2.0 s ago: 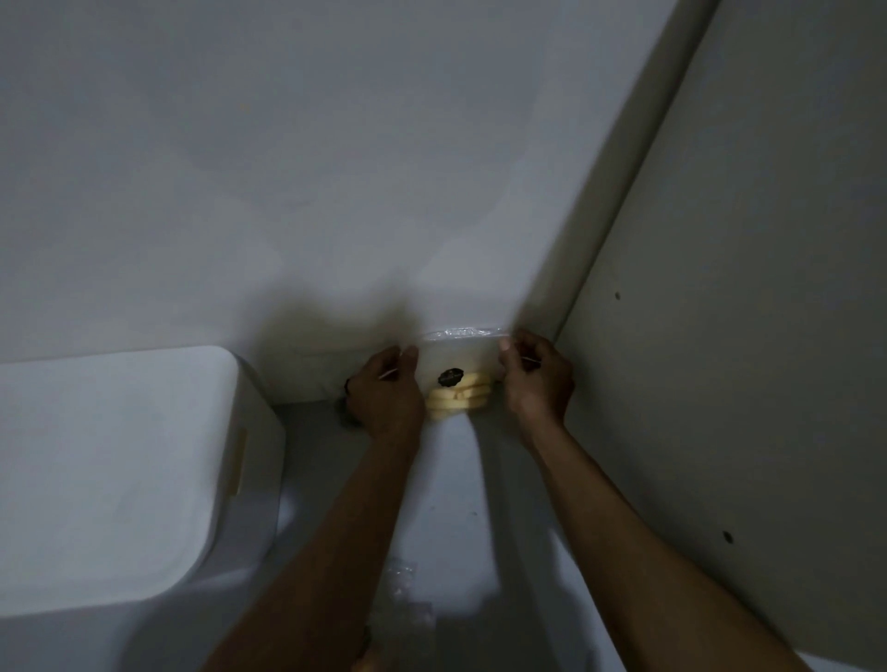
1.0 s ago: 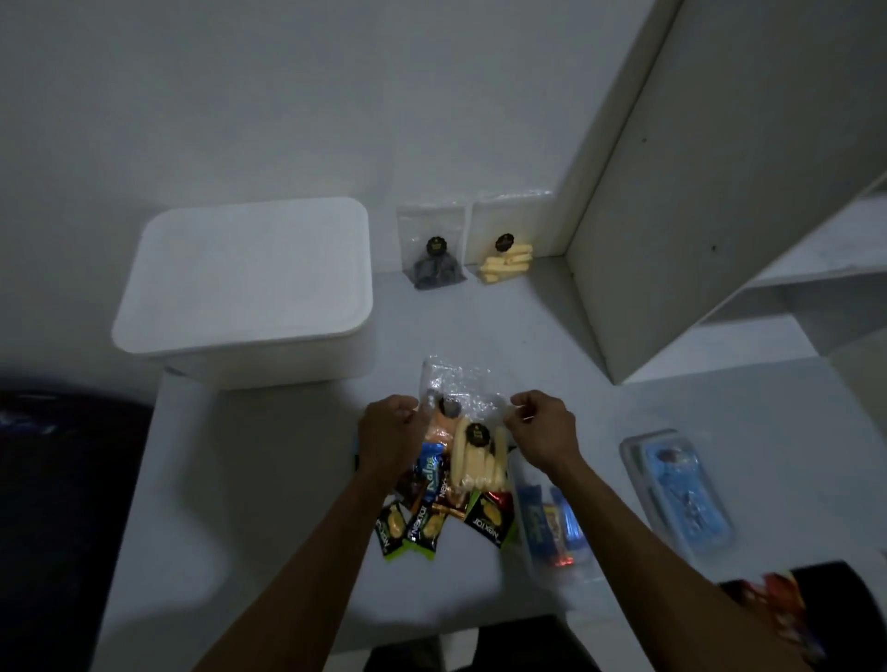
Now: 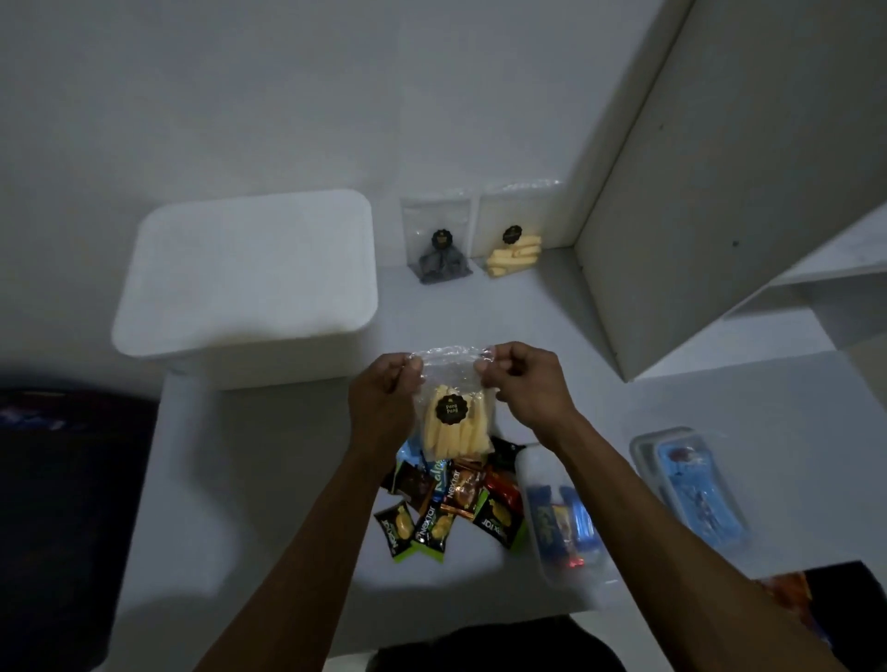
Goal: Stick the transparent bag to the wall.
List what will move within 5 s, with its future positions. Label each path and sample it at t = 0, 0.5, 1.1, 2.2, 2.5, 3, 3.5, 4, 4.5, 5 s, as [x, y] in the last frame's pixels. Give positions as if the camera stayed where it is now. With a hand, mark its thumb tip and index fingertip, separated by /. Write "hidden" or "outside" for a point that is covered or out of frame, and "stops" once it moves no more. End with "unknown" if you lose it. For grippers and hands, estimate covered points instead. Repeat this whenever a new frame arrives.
clear bag of long yellow sticks: [453, 409] [443, 358] [534, 319] [535, 290] [517, 289] [515, 274] [510, 276] [497, 283] [501, 280] [468, 317]
left hand: [418, 364]/[424, 369] [405, 309]/[411, 320] [514, 247]/[522, 256] [515, 211]/[527, 214] [489, 212]/[493, 211] [467, 205]/[473, 202] [493, 200]/[498, 203] [486, 220]/[496, 254] [500, 243]/[521, 269] [472, 254]/[494, 281]
right hand: [480, 366]/[481, 362] [432, 317]/[439, 312] [530, 245]/[541, 253] [580, 210]/[583, 217] [566, 212]/[580, 218] [588, 182]/[577, 203] [539, 204]/[549, 223] [520, 228]/[533, 261] [531, 231]/[538, 263] [511, 268]/[505, 296]

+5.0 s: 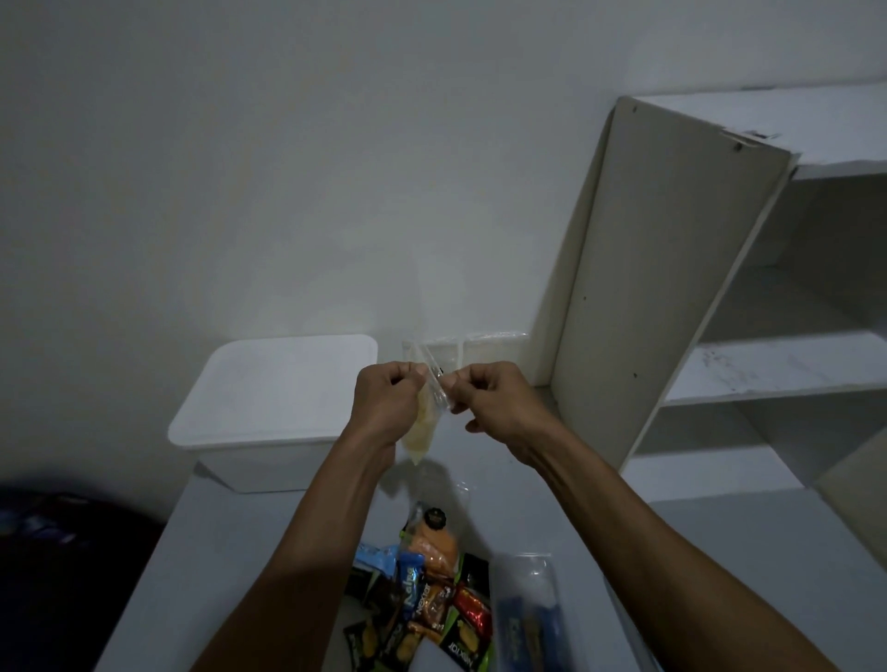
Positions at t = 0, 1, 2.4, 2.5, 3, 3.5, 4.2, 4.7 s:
clear bag of long yellow sticks: [424, 414] [420, 443] [428, 393] stops
clear bag of orange snacks: [434, 532] [434, 532] [434, 532] [434, 532] [434, 532] [434, 532] [440, 531] [427, 496]
left hand: [421, 367]/[433, 384] [389, 403]/[395, 400] [406, 373]/[407, 370] [406, 372]/[402, 371] [409, 382]/[411, 392] [413, 424]/[411, 427] [428, 475]/[428, 480] [402, 467]/[407, 473]
right hand: [446, 376]/[444, 396] [462, 422]/[460, 427] [449, 366]/[446, 368] [447, 365]/[447, 369] [448, 372]/[450, 368] [465, 431]/[463, 424] [463, 493]/[483, 474] [446, 463]/[448, 459]

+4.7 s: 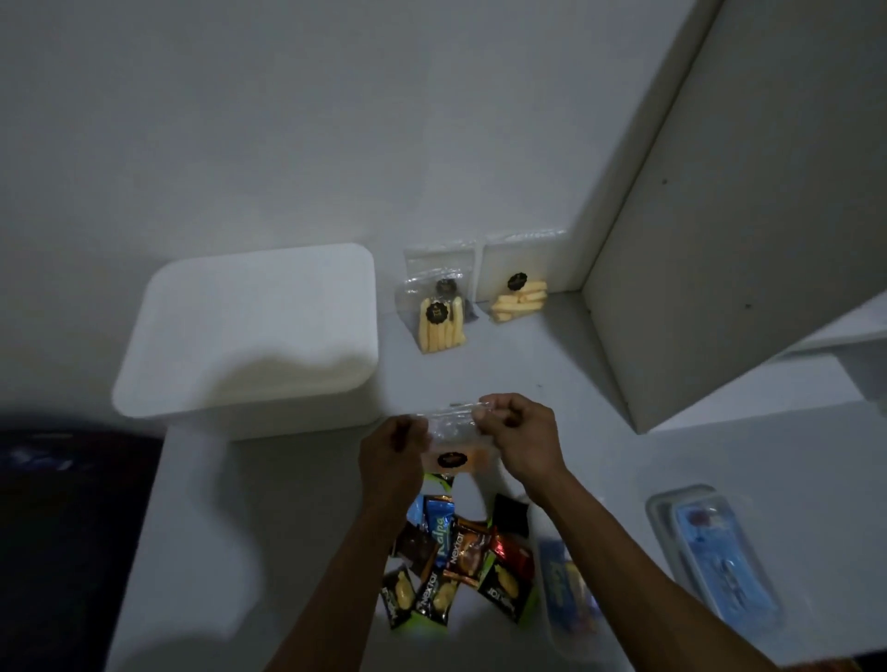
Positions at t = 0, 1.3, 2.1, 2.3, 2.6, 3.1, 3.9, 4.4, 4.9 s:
clear bag of orange snacks: [453, 446] [507, 417] [501, 395] [503, 393] [503, 389] [497, 378] [499, 369] [505, 388] [496, 387]
left hand: [424, 425]/[431, 432] [470, 356]/[485, 368] [463, 333]/[467, 336] [466, 329]/[467, 332] [464, 326]/[466, 327] [446, 315]/[451, 315] [444, 311]/[450, 313] [465, 321]/[479, 325] [471, 321]/[479, 329]
right hand: [478, 415]/[479, 407] [492, 362]/[509, 373] [509, 341]/[519, 343] [519, 331]/[535, 337] [527, 335]/[540, 333] [540, 314]/[549, 329] [554, 306]/[569, 312] [512, 317]/[527, 332] [523, 335]/[517, 345]

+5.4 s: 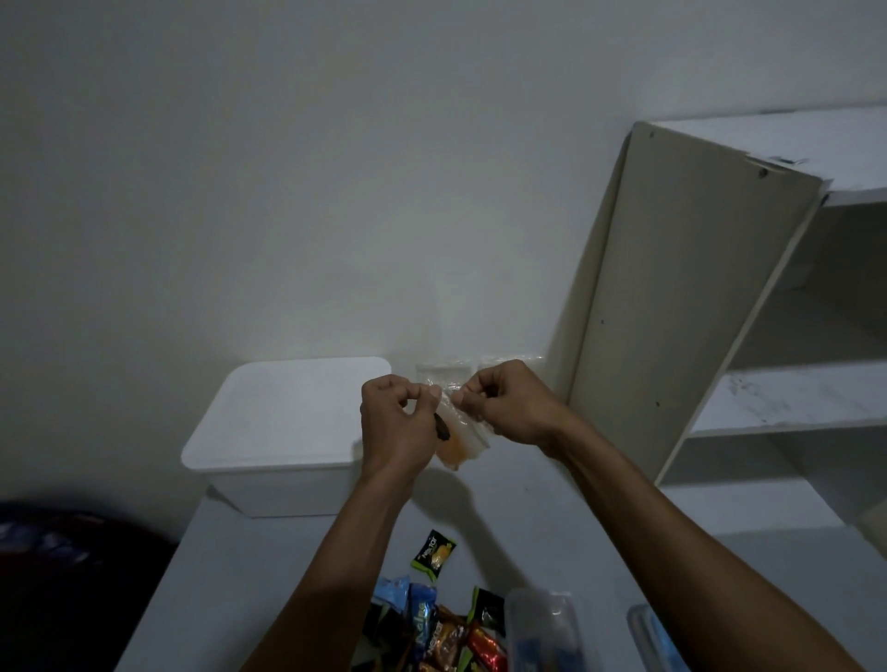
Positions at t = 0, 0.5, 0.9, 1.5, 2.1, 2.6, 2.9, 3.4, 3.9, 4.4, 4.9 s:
clear bag of orange snacks: [453, 431] [452, 437] [447, 438] [440, 453] [460, 486] [499, 426] [502, 418] stops
left hand: [433, 384]/[433, 397] [437, 398]/[447, 420] [432, 402]/[445, 425] [414, 410]/[421, 414] [435, 442]/[439, 441] [480, 394]/[482, 390] [486, 389]/[486, 394] [483, 382]/[482, 384] [481, 388]/[474, 393] [444, 396]/[441, 395] [237, 458]/[230, 449]
right hand: [454, 391]/[465, 411] [455, 402]/[458, 419] [455, 408]/[459, 430] [461, 433]/[464, 453] [492, 464]/[493, 470] [522, 404]/[527, 408] [523, 396]/[526, 397] [521, 394]/[525, 390] [529, 406]/[533, 397] [475, 405]/[478, 397] [344, 452]/[364, 440]

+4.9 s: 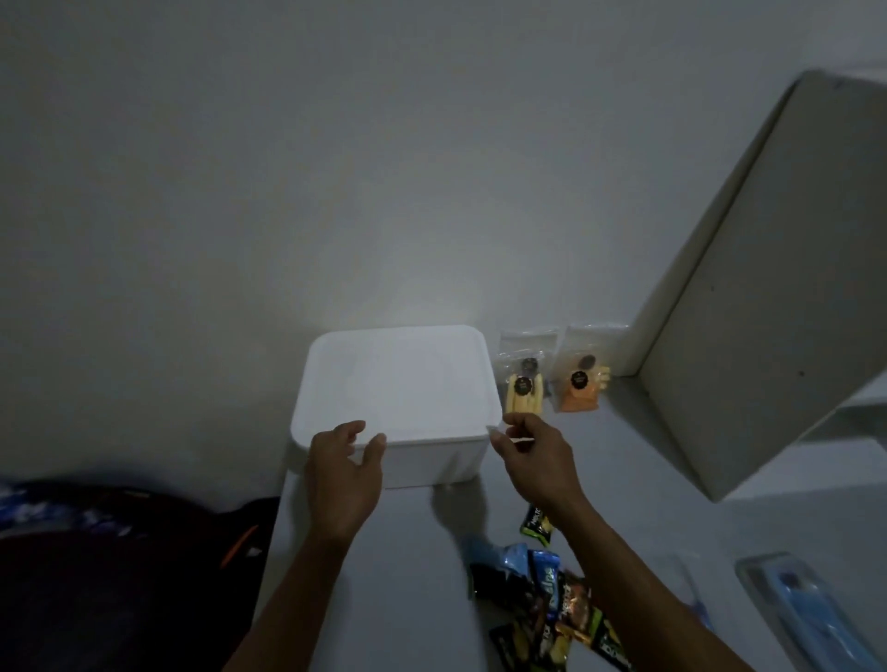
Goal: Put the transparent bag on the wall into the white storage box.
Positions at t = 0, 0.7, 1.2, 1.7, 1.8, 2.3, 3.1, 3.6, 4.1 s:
white storage box lid: [398, 382] [398, 385] [370, 409] [317, 611] [329, 613] [375, 611] [386, 558] stops
left hand: [382, 437]/[366, 427] [351, 401]/[301, 387] [312, 443]/[250, 418] [242, 665]/[183, 625] [258, 667]/[203, 624] [330, 667]/[269, 626] [348, 639]/[312, 604] [524, 494]/[505, 467] [553, 380]/[522, 362]
right hand: [495, 428]/[504, 415] [456, 392]/[497, 374] [444, 422]/[494, 386] [387, 644]/[455, 597] [394, 644]/[459, 602] [438, 640]/[488, 602] [454, 643]/[487, 597] [589, 502]/[596, 482] [627, 372]/[629, 360]

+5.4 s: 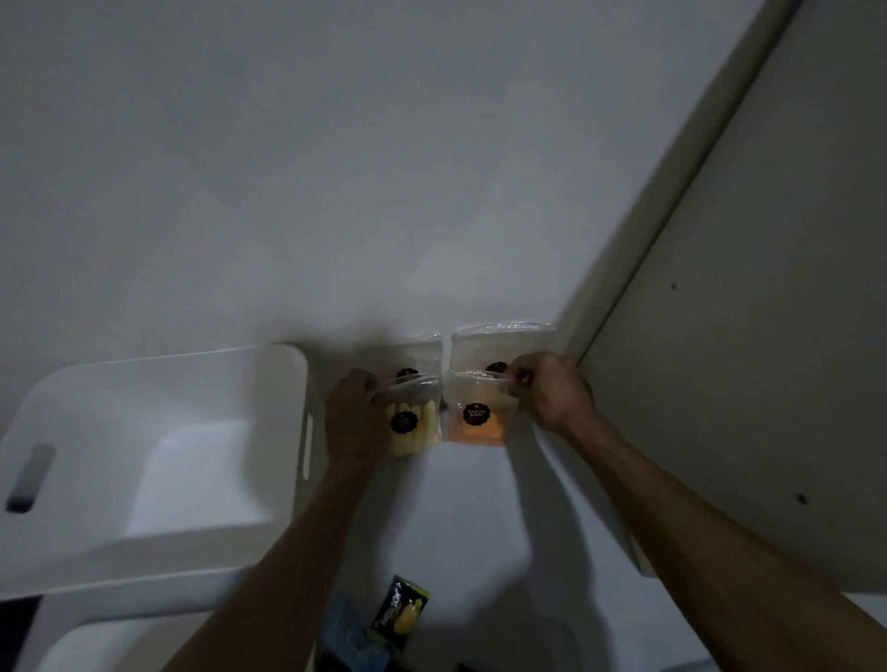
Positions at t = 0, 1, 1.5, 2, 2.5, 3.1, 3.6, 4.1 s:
clear bag of long yellow sticks: [406, 418] [160, 493] outside [155, 431] [238, 407] [246, 403] [210, 436] [210, 436]
clear bag of orange snacks: [480, 412] [326, 540] outside [173, 467] [251, 435] [258, 428] [222, 465] [222, 465]
left hand: [378, 397]/[377, 391] [36, 426]/[71, 416] outside [119, 389]/[122, 388] [214, 382]/[224, 387] [216, 371]/[223, 365] [93, 411]/[105, 392] [290, 494]/[286, 454]
right hand: [507, 387]/[506, 385] [354, 432]/[375, 412] outside [180, 432]/[190, 417] [255, 404]/[269, 399] [273, 394]/[285, 373] [247, 440]/[269, 393] [462, 499]/[481, 452]

